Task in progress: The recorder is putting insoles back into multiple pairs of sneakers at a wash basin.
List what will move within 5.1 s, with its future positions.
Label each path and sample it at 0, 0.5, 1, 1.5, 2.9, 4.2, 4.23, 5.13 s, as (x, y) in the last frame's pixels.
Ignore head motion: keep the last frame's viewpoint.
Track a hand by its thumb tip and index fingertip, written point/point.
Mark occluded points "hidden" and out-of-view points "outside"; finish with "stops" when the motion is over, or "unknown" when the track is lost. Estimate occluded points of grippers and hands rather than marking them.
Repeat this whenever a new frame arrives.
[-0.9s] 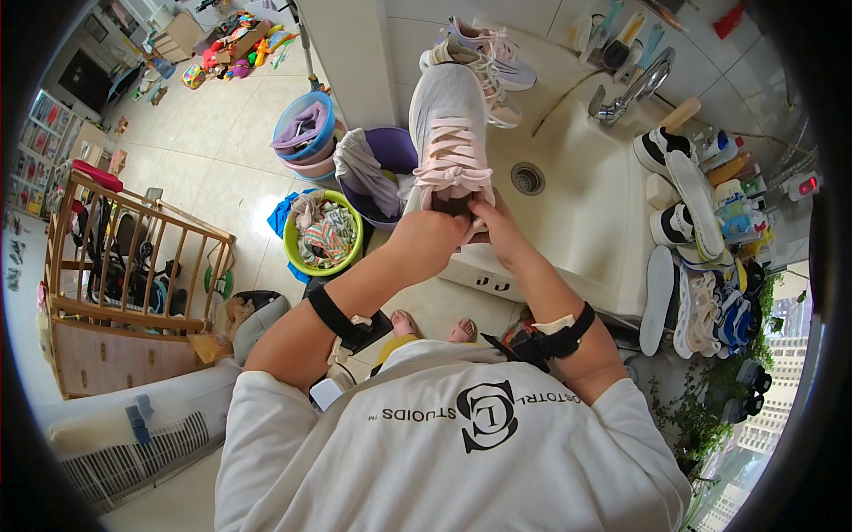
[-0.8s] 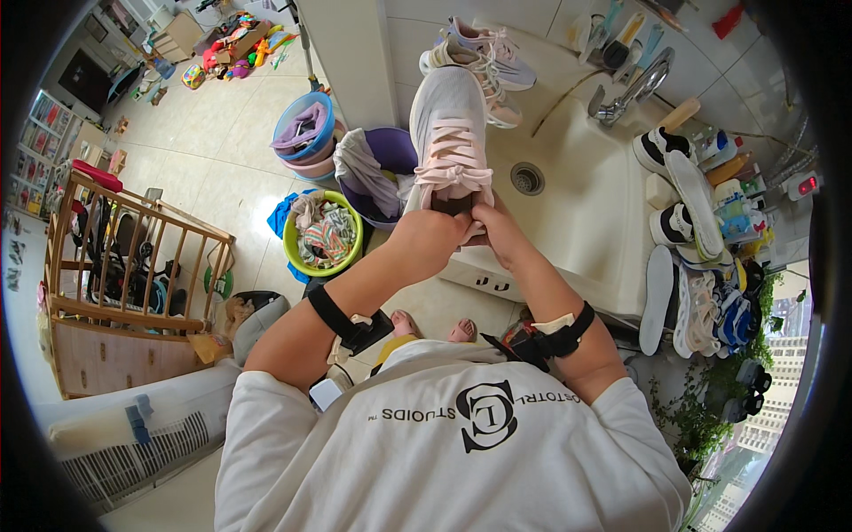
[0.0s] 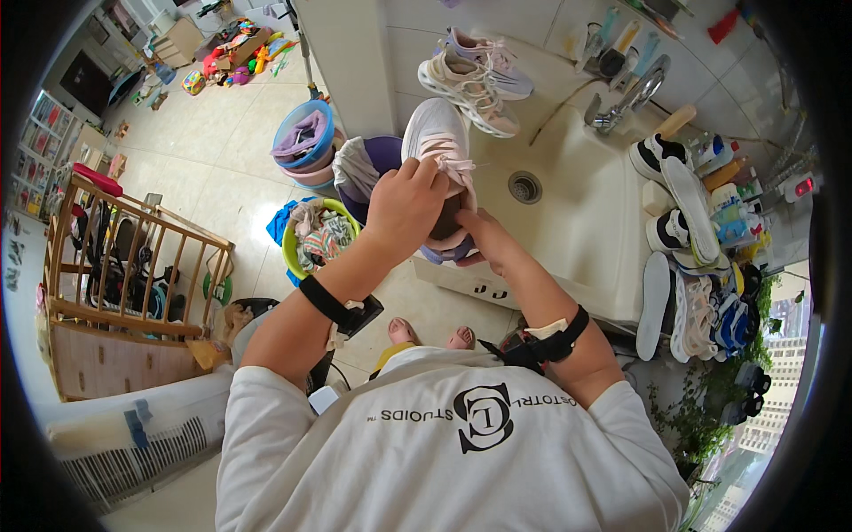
pink and lavender sneaker: (441, 180) (423, 184) (420, 200) (421, 198) (413, 202) (415, 202) (414, 203) (430, 181)
left hand: (432, 200)/(434, 186) (430, 190)/(430, 182) (441, 257)/(446, 234) (437, 262)/(428, 229) (421, 259)/(426, 230) (410, 266)/(397, 254) (411, 266)/(398, 253) (420, 262)/(428, 240)
right hand: (454, 215)/(454, 218) (449, 210)/(446, 211) (448, 226)/(445, 230) (446, 229)/(446, 229) (431, 197)/(434, 183) (431, 194)/(435, 178) (432, 195)/(435, 179) (462, 187)/(483, 148)

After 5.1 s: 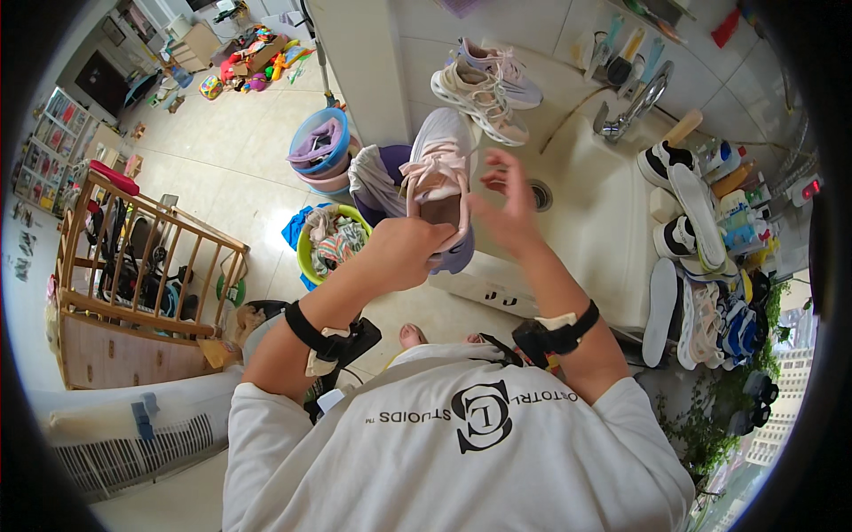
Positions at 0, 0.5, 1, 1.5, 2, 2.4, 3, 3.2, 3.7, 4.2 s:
pink and lavender sneaker: (441, 186) (492, 165) (504, 164) (502, 184) (496, 191) (518, 218) (514, 196) (496, 183) (467, 156) (446, 171)
left hand: (430, 264)/(438, 243) (488, 267)/(491, 235) (474, 174)/(472, 157) (481, 142)/(481, 131) (469, 158)/(466, 153) (492, 178)/(494, 172) (496, 168)/(502, 157) (480, 160)/(486, 148) (452, 139)/(458, 126) (434, 163)/(449, 152)
right hand: (471, 192)/(492, 154) (531, 178)/(478, 175) (533, 174)/(485, 167) (540, 181)/(481, 183) (541, 214)/(540, 195) (555, 228)/(558, 206) (561, 194)/(563, 175) (564, 182)/(570, 161) (526, 165)/(537, 142) (485, 187)/(488, 125)

